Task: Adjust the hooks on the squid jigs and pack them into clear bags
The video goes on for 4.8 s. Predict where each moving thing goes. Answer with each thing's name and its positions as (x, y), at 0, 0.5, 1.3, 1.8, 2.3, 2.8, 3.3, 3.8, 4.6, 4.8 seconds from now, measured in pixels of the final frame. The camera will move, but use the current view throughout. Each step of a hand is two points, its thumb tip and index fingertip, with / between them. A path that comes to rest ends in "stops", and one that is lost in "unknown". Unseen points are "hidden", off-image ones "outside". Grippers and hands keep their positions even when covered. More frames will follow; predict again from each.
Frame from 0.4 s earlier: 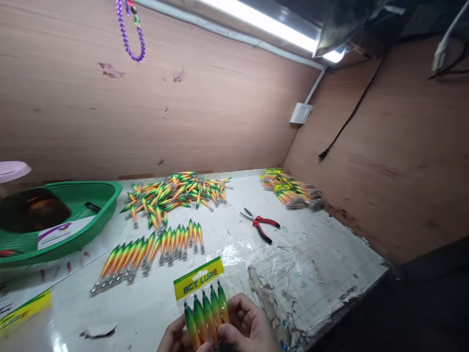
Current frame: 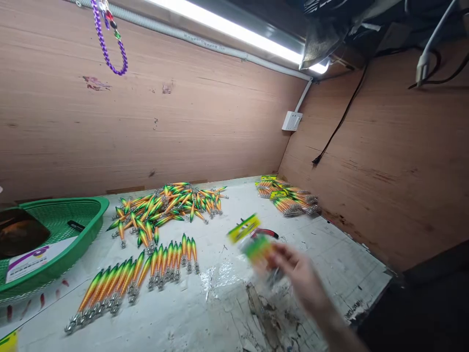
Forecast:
clear bag packed with squid jigs: (254, 259) (292, 200) hidden hidden hidden hidden hidden hidden hidden hidden
clear bag with yellow header: outside outside (130, 305) (127, 316) (152, 295) (145, 308) (142, 302) (152, 299) (151, 307) (148, 312)
green and orange squid jig: (195, 252) (195, 252) (195, 252) (195, 328) (159, 304) (155, 315) (162, 307) (154, 312) stops

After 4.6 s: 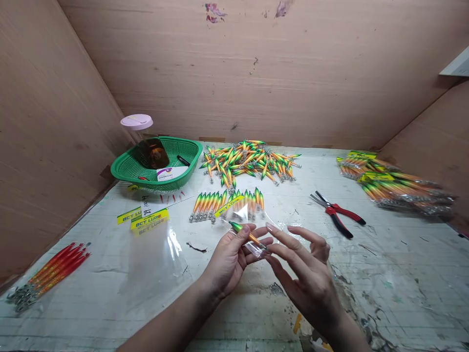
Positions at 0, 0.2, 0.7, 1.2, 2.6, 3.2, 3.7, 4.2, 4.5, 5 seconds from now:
clear bag with yellow header: (245, 229) (244, 231) (244, 231) (248, 228) (234, 236) (235, 231) (232, 229) (230, 229) (234, 231) (230, 229)
green and orange squid jig: (249, 236) (249, 235) (253, 230) (251, 220) (229, 230) (230, 231) (224, 230) (224, 231) (229, 235) (224, 232)
green and orange squid jig: hidden hidden hidden hidden hidden hidden hidden (291, 277) (243, 225) (232, 222)
left hand: (249, 224)/(253, 227) (249, 224)/(254, 227) (245, 224)/(254, 220) (250, 227)/(264, 223) (231, 216)/(238, 212) (227, 213)/(237, 204) (221, 210)/(231, 201) (225, 210)/(233, 206) (231, 213)/(240, 209) (225, 212)/(232, 207)
right hand: (276, 252)/(267, 248) (277, 250)/(270, 242) (283, 244)/(276, 239) (276, 244)/(270, 239) unknown

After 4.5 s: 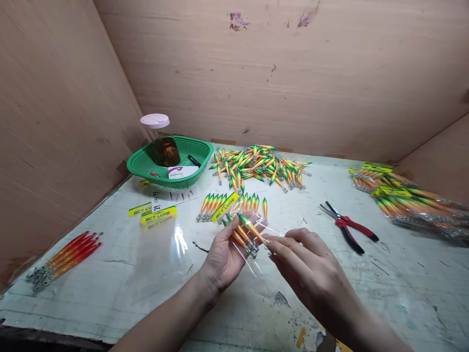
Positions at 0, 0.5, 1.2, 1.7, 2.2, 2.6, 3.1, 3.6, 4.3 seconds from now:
green and orange squid jig: (237, 238) (231, 235) (238, 241) (237, 239) (237, 243) (238, 243) (238, 244) (243, 248) (246, 244)
green and orange squid jig: (242, 233) (236, 230) (243, 237) (242, 236) (242, 239) (243, 239) (243, 241) (247, 243) (250, 241)
green and orange squid jig: (253, 230) (240, 225) (247, 232) (249, 229) (249, 232) (248, 231) (249, 233) (252, 236) (255, 237)
green and orange squid jig: (265, 208) (265, 208) (269, 242) (255, 227) (256, 230) (255, 228) (254, 230) (255, 232) (258, 233)
left hand: (239, 216)/(249, 213) (233, 215)/(240, 210) (244, 221)/(250, 217) (244, 222)/(249, 216) (245, 222)/(252, 221) (246, 222)/(250, 217) (248, 224)/(246, 222) (245, 223)/(251, 221) (250, 224)/(256, 219)
right hand: (280, 255)/(267, 248) (274, 215)/(275, 214) (283, 267)/(276, 258) (281, 246)/(275, 247) (279, 253)/(277, 250) (277, 251)/(276, 248) (276, 248)/(278, 247) (277, 248)/(276, 246) (271, 254)/(280, 257)

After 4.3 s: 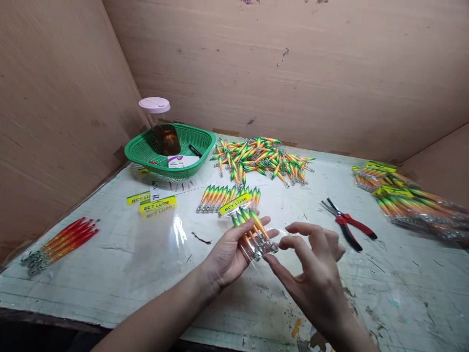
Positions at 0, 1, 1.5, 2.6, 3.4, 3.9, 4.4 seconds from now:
green and orange squid jig: (260, 227) (259, 229) (261, 230) (259, 230) (261, 232) (261, 233) (270, 239)
left hand: (252, 218)/(258, 213) (250, 217)/(259, 217) (251, 219)/(258, 219) (256, 218)/(254, 221) (259, 221)/(255, 222) (258, 223)/(255, 221) (244, 213)/(249, 210)
right hand: (273, 249)/(282, 252) (278, 255)/(275, 252) (281, 251)/(280, 248) (278, 250)/(281, 251) (277, 251)/(282, 254) (278, 253)/(283, 256) (294, 261)/(298, 262)

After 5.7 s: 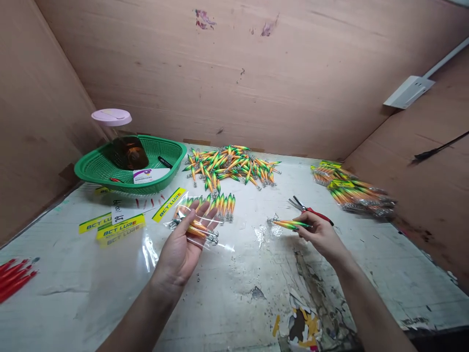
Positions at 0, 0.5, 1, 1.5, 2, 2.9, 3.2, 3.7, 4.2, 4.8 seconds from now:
clear bag with yellow header: (193, 227) (236, 260) (235, 263) (191, 221) (212, 231) (219, 235) (219, 233) (185, 217) (198, 226) (214, 234)
green and orange squid jig: (195, 232) (235, 269) (230, 266) (186, 223) (210, 236) (219, 240) (215, 240) (181, 221) (193, 228) (207, 238)
green and orange squid jig: (199, 227) (240, 266) (235, 263) (190, 218) (214, 231) (224, 232) (220, 234) (185, 216) (197, 222) (212, 234)
green and orange squid jig: (288, 226) (273, 245) (280, 234) (268, 232) stops
green and orange squid jig: (293, 223) (280, 241) (286, 233) (275, 234) stops
green and orange squid jig: hidden hidden hidden hidden hidden hidden hidden hidden (267, 216) (222, 234)
left hand: (194, 214)/(197, 204) (242, 242)/(243, 243) (242, 242)/(245, 243) (186, 208)/(196, 201) (208, 219)/(215, 209) (217, 222)/(225, 215) (214, 220)/(222, 213) (175, 207)/(185, 194) (193, 209)/(201, 201) (212, 217)/(218, 214)
right hand: (297, 223)/(296, 223) (287, 250)/(287, 243) (288, 243)/(285, 236) (242, 224)/(237, 225) (239, 252)/(230, 242) (243, 261)/(241, 253) (242, 259)/(242, 257) (225, 215)/(228, 212) (277, 232)/(274, 227) (243, 255)/(232, 257)

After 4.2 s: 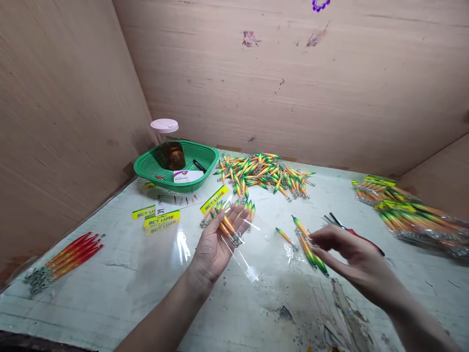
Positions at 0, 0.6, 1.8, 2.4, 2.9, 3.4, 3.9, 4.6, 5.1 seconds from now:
clear bag with yellow header: (229, 228) (244, 238) (248, 241) (246, 240) (244, 239) (218, 221) (227, 228) (241, 240) (250, 245)
green and orange squid jig: (224, 229) (237, 241) (240, 244) (239, 245) (237, 244) (214, 228) (223, 234) (234, 245) (240, 252)
green and orange squid jig: (229, 224) (242, 238) (245, 241) (244, 242) (242, 241) (218, 223) (226, 229) (239, 242) (246, 251)
green and orange squid jig: (302, 229) (255, 240) (249, 238) (248, 238) (248, 238) (221, 218) (230, 224) (243, 238) (252, 248)
green and orange squid jig: (286, 238) (286, 238) (267, 250) (255, 235) (253, 232) (223, 213) (234, 220) (247, 233) (258, 245)
green and orange squid jig: hidden hidden hidden hidden hidden (251, 214) (287, 227) (265, 244) (265, 242)
left hand: (225, 210)/(233, 204) (243, 221)/(249, 219) (245, 225)/(251, 220) (246, 225)/(254, 224) (247, 227)/(254, 224) (218, 209)/(223, 202) (228, 214)/(230, 207) (244, 225)/(249, 220) (254, 235)/(260, 233)
right hand: (314, 249)/(310, 243) (277, 267)/(264, 265) (285, 281)/(276, 274) (272, 258)/(270, 259) (274, 256)/(269, 254) (249, 225)/(252, 223) (291, 244)/(290, 243) (286, 275)/(276, 274) (288, 267)/(283, 271)

